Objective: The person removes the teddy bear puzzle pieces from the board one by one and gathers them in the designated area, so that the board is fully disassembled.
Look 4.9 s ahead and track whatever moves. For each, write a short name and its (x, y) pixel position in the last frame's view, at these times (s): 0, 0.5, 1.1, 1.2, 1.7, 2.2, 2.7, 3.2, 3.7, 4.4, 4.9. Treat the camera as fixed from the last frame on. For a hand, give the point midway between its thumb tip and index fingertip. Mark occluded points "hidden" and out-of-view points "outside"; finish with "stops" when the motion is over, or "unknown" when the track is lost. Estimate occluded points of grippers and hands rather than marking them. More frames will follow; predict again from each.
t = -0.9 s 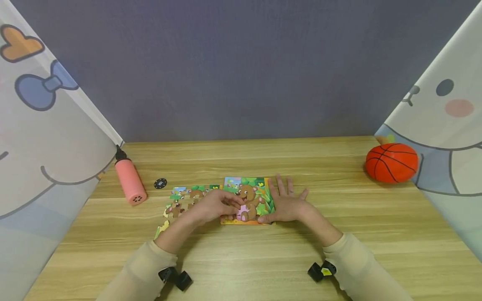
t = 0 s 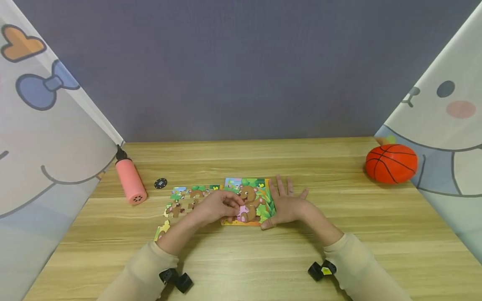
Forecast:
brown and pink bear belly puzzle piece: (248, 212) (244, 211) (233, 212) (231, 212) (219, 214) (210, 218) (202, 222) (194, 227) (190, 230) stops
left hand: (240, 214) (235, 211) (224, 211) (221, 212) (209, 213) (200, 217) (191, 222) (184, 226) (181, 229) (183, 224) (190, 222)

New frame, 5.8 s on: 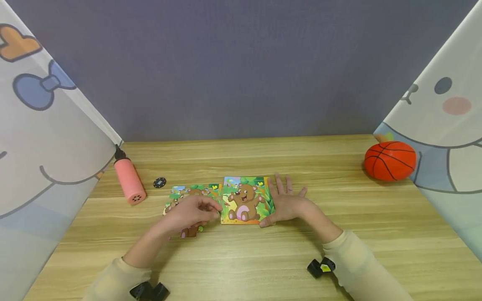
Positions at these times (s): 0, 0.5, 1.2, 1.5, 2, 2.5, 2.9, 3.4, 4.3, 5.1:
green leafy corner puzzle piece: (264, 212) (264, 212) (264, 212) (264, 212) (264, 212) (264, 212) (264, 210) (264, 210) (252, 210) (232, 218)
left hand: (217, 218) (231, 218) (252, 217) (258, 213) (261, 212) (260, 209) (260, 208) (260, 206) (245, 203) (226, 212)

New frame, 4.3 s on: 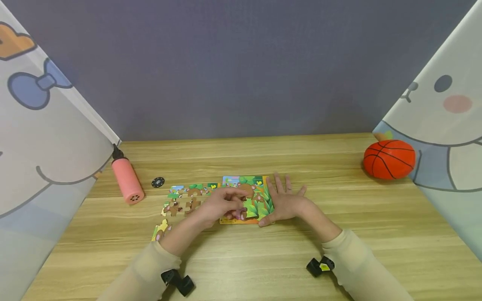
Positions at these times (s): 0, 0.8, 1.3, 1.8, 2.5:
green leafy corner puzzle piece: (251, 209) (231, 217) (220, 221) (214, 225) (212, 227)
left hand: (244, 203) (225, 212) (212, 217) (207, 221) (207, 222)

